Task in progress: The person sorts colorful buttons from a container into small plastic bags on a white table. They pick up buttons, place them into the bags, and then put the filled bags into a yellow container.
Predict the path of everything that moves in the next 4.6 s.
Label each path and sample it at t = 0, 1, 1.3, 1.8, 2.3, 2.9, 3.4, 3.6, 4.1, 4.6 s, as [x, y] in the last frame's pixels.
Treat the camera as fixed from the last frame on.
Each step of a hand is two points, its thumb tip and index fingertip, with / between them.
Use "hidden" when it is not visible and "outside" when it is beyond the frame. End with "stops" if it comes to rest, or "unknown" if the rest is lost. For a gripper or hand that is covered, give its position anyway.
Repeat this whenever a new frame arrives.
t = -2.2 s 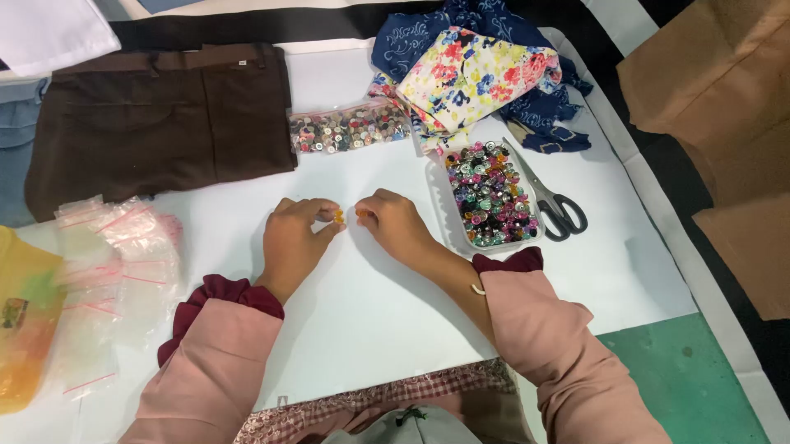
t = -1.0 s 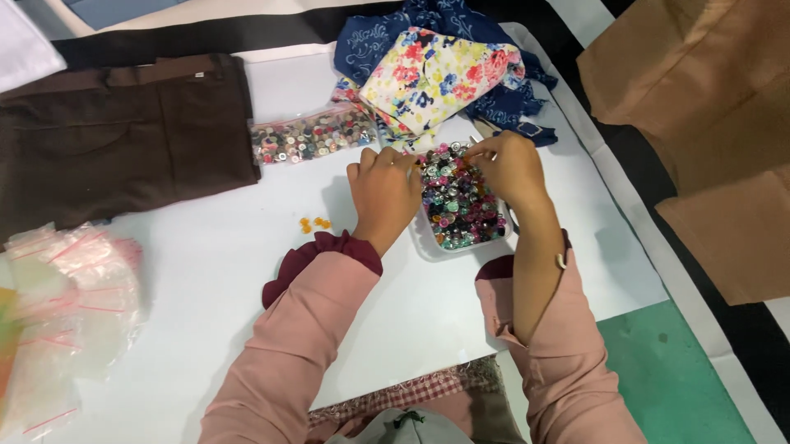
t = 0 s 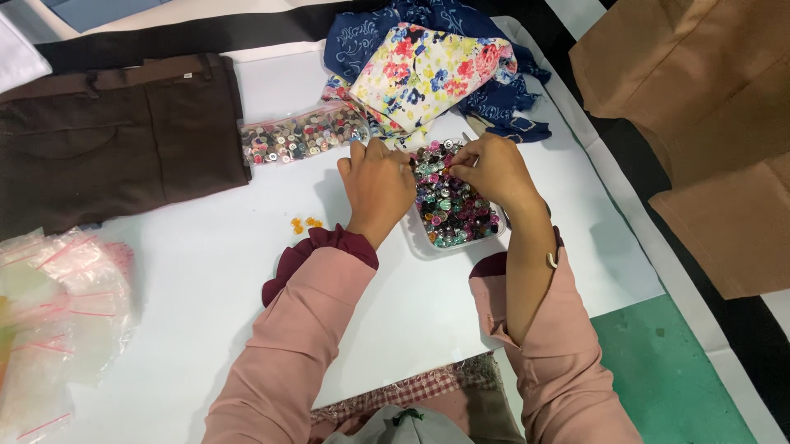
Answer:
orange button: hidden [291, 210] [301, 242] [300, 236] hidden hidden [300, 237] stops
orange button: hidden [341, 208] [326, 227] [322, 229] hidden hidden hidden [322, 230] stops
orange button: hidden hidden hidden hidden hidden hidden hidden hidden [424, 163] [292, 239]
orange button: hidden hidden hidden hidden hidden hidden hidden hidden [446, 154] [332, 215]
left hand: [403, 170]/[405, 167] [288, 217]/[288, 209] [296, 247]/[294, 243] [297, 241]/[293, 236] [342, 220]/[340, 212] [442, 171]/[446, 171] [440, 171]/[438, 171] [442, 173]/[440, 171] [423, 168]/[418, 165] [289, 245]/[281, 239]
right hand: [454, 173]/[453, 166] [344, 211]/[341, 204] [329, 232]/[327, 229] [329, 233]/[317, 220] [362, 179]/[351, 174] [459, 167]/[455, 161] [455, 170]/[451, 164] [455, 170]/[452, 162] [446, 163]/[449, 155] [336, 217]/[330, 218]

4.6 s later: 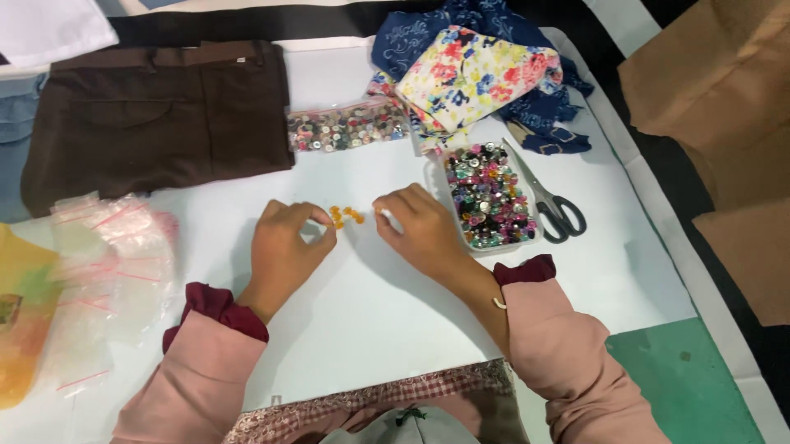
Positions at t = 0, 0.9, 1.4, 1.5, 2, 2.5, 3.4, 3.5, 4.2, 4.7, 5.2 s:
small clear zip bag: [81, 352] [81, 352] [81, 352] [81, 352] [81, 352] [75, 360] [212, 288] [244, 279] [305, 217] [320, 217] [321, 212]
orange button: [375, 207] [316, 243] stops
left hand: [330, 233]/[324, 226] [297, 261]/[296, 246] [64, 397]/[53, 373] [49, 414]/[44, 383] [74, 388]/[68, 383] [63, 385]/[42, 401] [171, 330]/[151, 307] [229, 301]/[216, 277] [293, 215]/[287, 217] [319, 231]/[306, 194] [315, 221]/[299, 204]
right hand: [380, 210]/[376, 209] [358, 224]/[353, 217] [192, 323]/[182, 328] [155, 343]/[137, 350] [113, 360]/[92, 346] [128, 353]/[71, 333] [210, 302]/[215, 301] [248, 293]/[254, 295] [306, 215]/[304, 212] [322, 215]/[315, 209] [349, 211]/[338, 199]

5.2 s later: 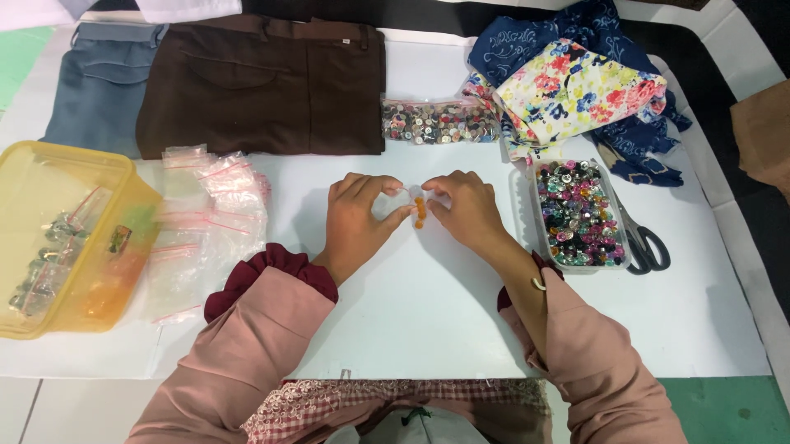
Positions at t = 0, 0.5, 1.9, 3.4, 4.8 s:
small clear zip bag: [407, 200] [397, 203] [393, 202] [392, 196] [391, 192]
orange button: [418, 224] [418, 224] [418, 224] [418, 224] [421, 186]
left hand: [409, 207]/[400, 187] [410, 208]/[400, 186] [417, 208]/[402, 183] [416, 204]/[395, 177] [414, 201]/[389, 174]
right hand: [434, 204]/[426, 190] [425, 206]/[421, 199] [444, 201]/[437, 198] [423, 214]/[418, 200] [418, 193]/[416, 183]

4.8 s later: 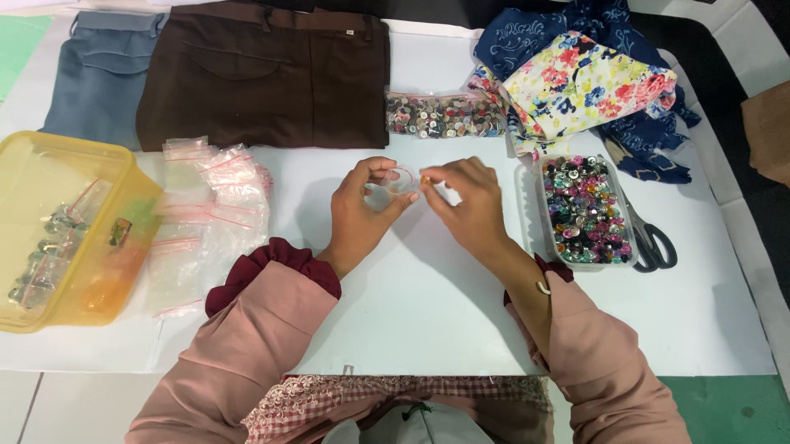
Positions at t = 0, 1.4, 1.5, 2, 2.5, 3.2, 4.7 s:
small clear zip bag: [394, 186] [402, 199] [403, 197] [410, 196] [366, 222] outside hidden
left hand: [417, 195]/[392, 167] [429, 212]/[412, 180] [421, 207]/[406, 176] [423, 202]/[410, 178] [386, 223]/[381, 220] outside [283, 193]/[273, 170]
right hand: [422, 187]/[420, 177] [416, 193]/[418, 175] [409, 201]/[414, 185] [430, 181]/[422, 186] [376, 183]/[367, 187] [12, 253]/outside [312, 234]/[310, 229]

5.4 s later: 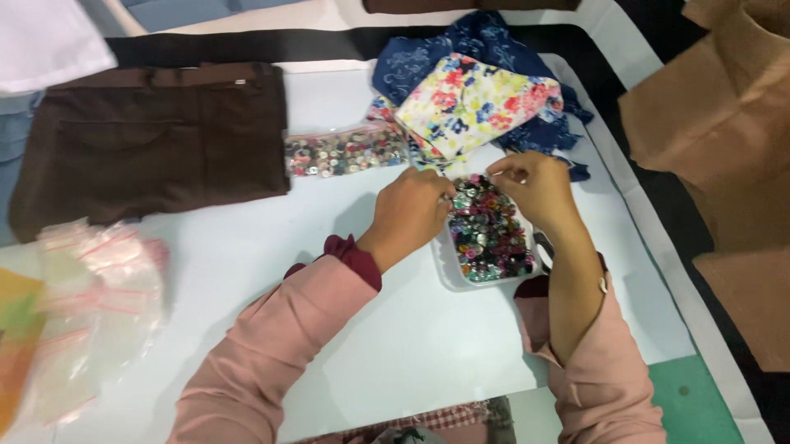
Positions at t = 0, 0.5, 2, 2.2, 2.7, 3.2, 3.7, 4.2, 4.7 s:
silver button: hidden hidden hidden hidden hidden [445, 218] [355, 224] [322, 238] [326, 240]
silver button: hidden hidden hidden hidden hidden [471, 242] [381, 221] [330, 237] hidden
left hand: [445, 209]/[447, 200] [462, 198]/[467, 192] [463, 193]/[468, 189] [457, 194]/[471, 188] [461, 195]/[467, 183] [440, 218]/[445, 214] [350, 227]/[352, 221] [318, 245]/[321, 235] [402, 231]/[406, 222]
right hand: [495, 183]/[489, 172] [483, 197]/[477, 185] [488, 191]/[485, 193] [485, 197]/[482, 202] [477, 199]/[477, 201] [471, 248]/[470, 239] [385, 229]/[381, 225] [342, 242]/[336, 236] [485, 189]/[477, 182]

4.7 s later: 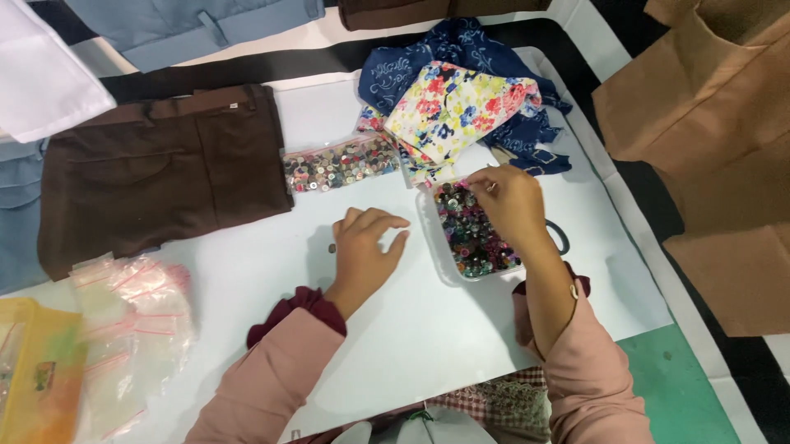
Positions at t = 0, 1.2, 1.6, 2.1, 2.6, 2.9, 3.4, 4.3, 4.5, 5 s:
silver button: hidden hidden hidden [444, 197] [418, 209] [366, 222] [325, 252] [333, 249] stops
silver button: hidden hidden hidden hidden [458, 189] [436, 190] [339, 249] stops
left hand: [403, 236]/[406, 228] [452, 196]/[451, 192] [454, 194]/[453, 192] [440, 201]/[439, 200] [411, 213]/[411, 211] [361, 225]/[361, 223] [316, 256]/[318, 255] [412, 246]/[417, 234] [446, 243]/[450, 233] [461, 226]/[451, 225]
right hand: [477, 189]/[469, 184] [487, 195]/[486, 188] [484, 195]/[478, 188] [469, 199]/[464, 191] [462, 194]/[460, 189] [434, 195]/[438, 194] [349, 252]/[343, 246] [460, 208]/[451, 198] [490, 223]/[483, 213] [477, 230]/[476, 220]

